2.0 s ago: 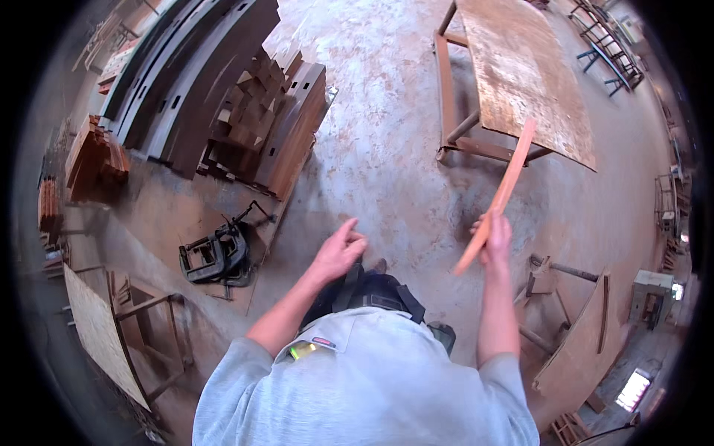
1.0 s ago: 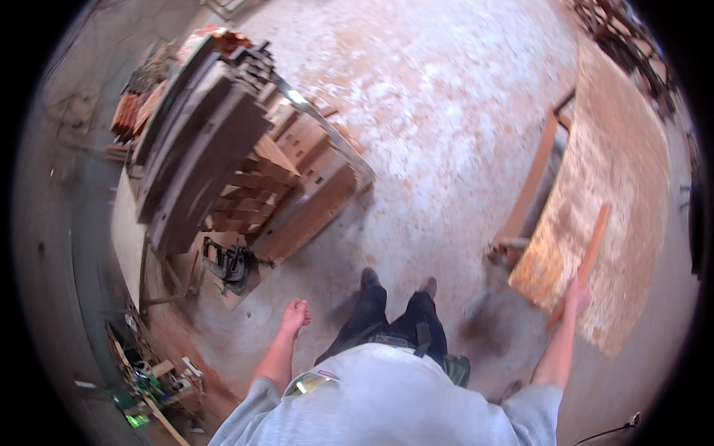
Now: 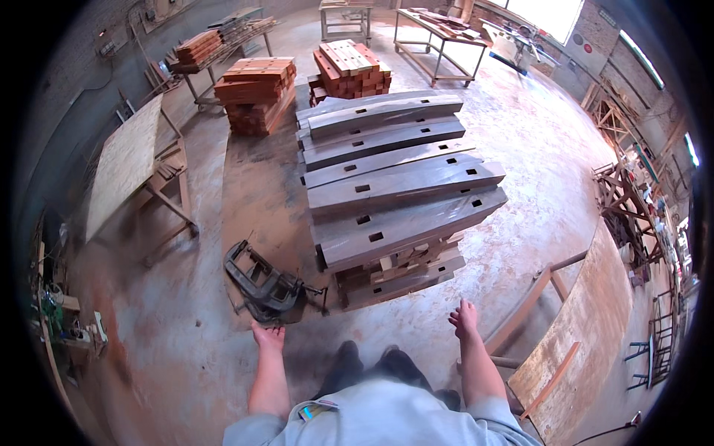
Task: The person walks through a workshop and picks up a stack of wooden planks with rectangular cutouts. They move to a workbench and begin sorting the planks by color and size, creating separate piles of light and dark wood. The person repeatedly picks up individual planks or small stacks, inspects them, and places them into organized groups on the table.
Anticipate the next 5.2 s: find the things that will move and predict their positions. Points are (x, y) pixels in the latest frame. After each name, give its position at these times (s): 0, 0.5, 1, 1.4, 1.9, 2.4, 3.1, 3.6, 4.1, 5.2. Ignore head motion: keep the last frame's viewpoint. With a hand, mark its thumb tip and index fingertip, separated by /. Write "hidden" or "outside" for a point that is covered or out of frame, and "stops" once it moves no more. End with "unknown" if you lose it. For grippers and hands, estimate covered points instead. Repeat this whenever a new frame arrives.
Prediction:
wheeled cart loaded with timber: (340, 184) (340, 184) (345, 175) (344, 173) (324, 181) (317, 192) (321, 188) (321, 188) (312, 186) (267, 201)
left hand: (249, 317)/(268, 320) (257, 323)/(271, 319) (264, 322)/(271, 317) (264, 324)/(269, 318) (270, 321)/(274, 317) (273, 324)/(280, 319) (278, 320)/(281, 316) (270, 321)/(272, 315) (248, 316)/(255, 314) (199, 294)/(209, 296)
right hand: (463, 299)/(461, 302) (459, 278)/(450, 285) (446, 273)/(438, 277) (438, 273)/(434, 274) (439, 272)/(437, 272) (440, 276)/(439, 271) (445, 272)/(443, 270) (443, 276)/(440, 278) (435, 297)/(433, 299) (382, 341)/(375, 345)

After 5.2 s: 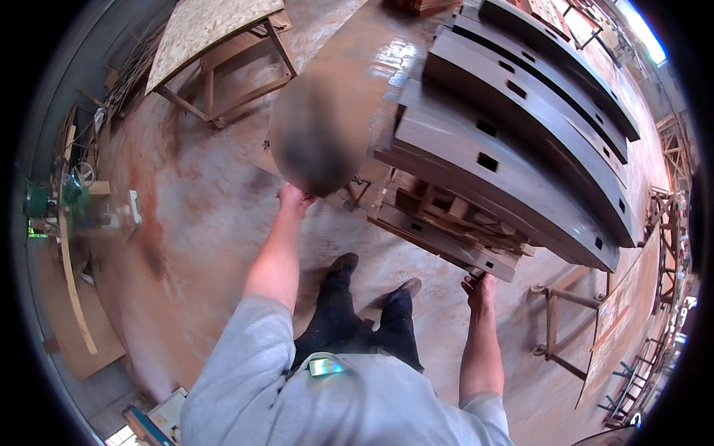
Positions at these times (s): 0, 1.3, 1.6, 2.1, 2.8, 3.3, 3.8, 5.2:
wheeled cart loaded with timber: (435, 89) (438, 93) (437, 86) (431, 90) (424, 102) (421, 106) (406, 106) (404, 86)
left hand: (294, 175)/(306, 178) (279, 167)/(290, 170) (279, 165)/(288, 169) (275, 167)/(285, 171) (274, 172)/(283, 176) (270, 172)/(279, 178) (274, 177)/(281, 187) (267, 179)/(275, 189)
right hand: (488, 265)/(477, 267) (465, 282)/(454, 283) (465, 280)/(455, 281) (461, 284)/(451, 285) (458, 292)/(447, 294) (454, 297)/(443, 299) (456, 300)/(446, 303) (404, 307)/(401, 323)

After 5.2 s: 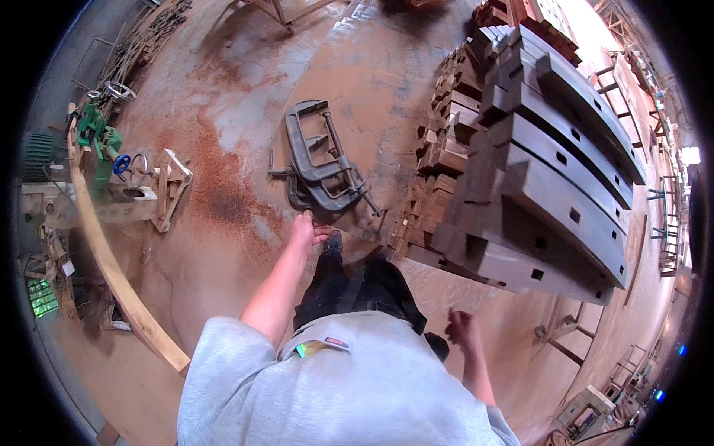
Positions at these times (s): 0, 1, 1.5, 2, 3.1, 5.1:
wheeled cart loaded with timber: (435, 111) (451, 62) stops
bunch of metal C-clamps: (321, 162) (325, 165) (324, 170) (334, 167) (482, 336) (646, 265)
left hand: (309, 210)/(320, 216) (319, 214)/(329, 222) (300, 209)/(317, 213) (316, 197)/(331, 194) (448, 349)/(464, 320) (644, 235)/(640, 228)
right hand: (451, 308)/(449, 318) (344, 173)/(354, 170) (342, 183)/(349, 181) (343, 179)/(354, 176) (466, 382)/(493, 369) (639, 271)/(642, 275)

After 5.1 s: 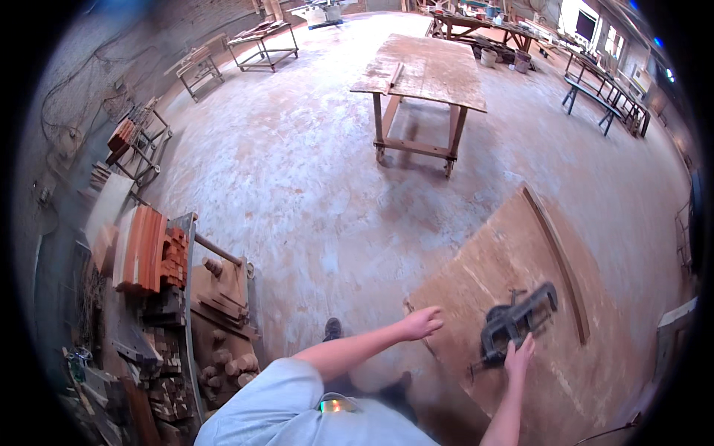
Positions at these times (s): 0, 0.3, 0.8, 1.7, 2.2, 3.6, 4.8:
bunch of metal C-clamps: (515, 326) (528, 335) hidden hidden hidden hidden hidden
left hand: (442, 324)/(440, 312) (312, 305)/(309, 309) (290, 201)/(292, 202) (250, 147)/(249, 151) (248, 102)/(247, 108) (257, 61)/(255, 66) (262, 23)/(255, 26)
right hand: (511, 343)/(529, 334) (509, 357)/(525, 354) (397, 229)/(402, 231) (326, 106)/(326, 109) (304, 77)/(308, 84) (302, 27)/(303, 30) (307, 18)/(308, 20)

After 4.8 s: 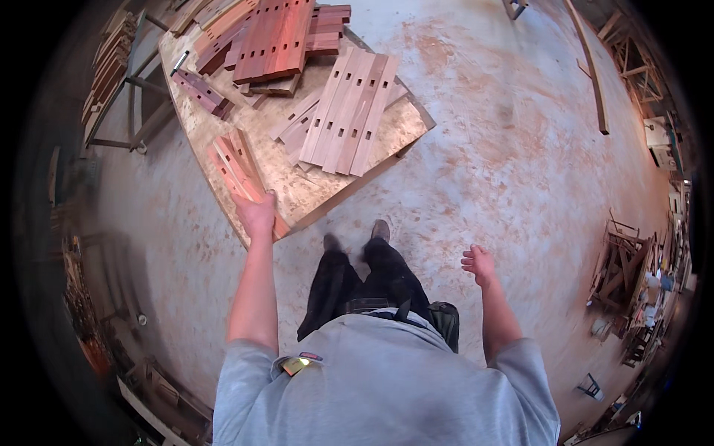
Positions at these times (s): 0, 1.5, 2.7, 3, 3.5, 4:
set of pale mortised planks: (349, 111) (349, 111) (354, 105) (384, 106) (440, 152) (415, 145)
bundle of orange mortised planks: (245, 181) (235, 172) (221, 170) stops
left hand: (271, 194)/(236, 195) (252, 188)/(215, 179) (323, 114)/(315, 113) (347, 122)/(337, 117) (395, 165)/(386, 146) (369, 161)/(365, 143)
right hand: (471, 246)/(467, 247) (448, 219)/(446, 223) (366, 119)/(381, 109) (395, 126)/(409, 118) (441, 181)/(449, 170) (424, 172)/(435, 160)

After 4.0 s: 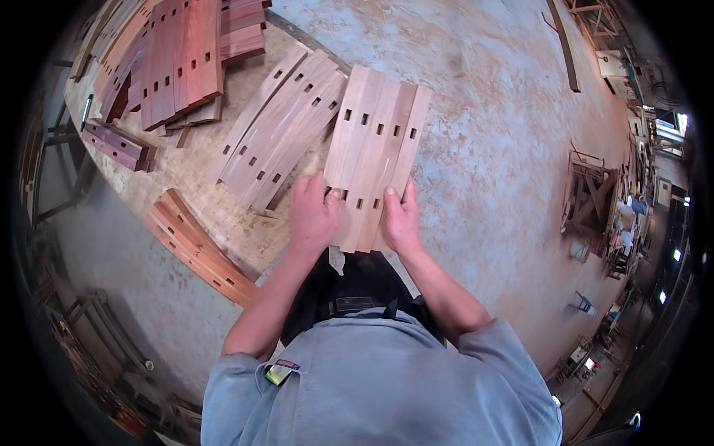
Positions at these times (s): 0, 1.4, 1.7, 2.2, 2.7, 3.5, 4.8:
set of pale mortised planks: (374, 156) (359, 160) (358, 162) (353, 163) (352, 161) (368, 163) (324, 133)
left hand: (335, 195)/(326, 176) (312, 197)/(303, 171) (310, 209)/(302, 183) (293, 226)/(280, 201) (295, 223)/(278, 198) (321, 213)/(303, 203) (284, 206)/(263, 204)
right hand: (391, 189)/(398, 171) (357, 194)/(367, 185) (354, 194)/(364, 184) (351, 192)/(358, 181) (352, 189)/(357, 178) (371, 190)/(377, 182) (325, 164)/(332, 147)

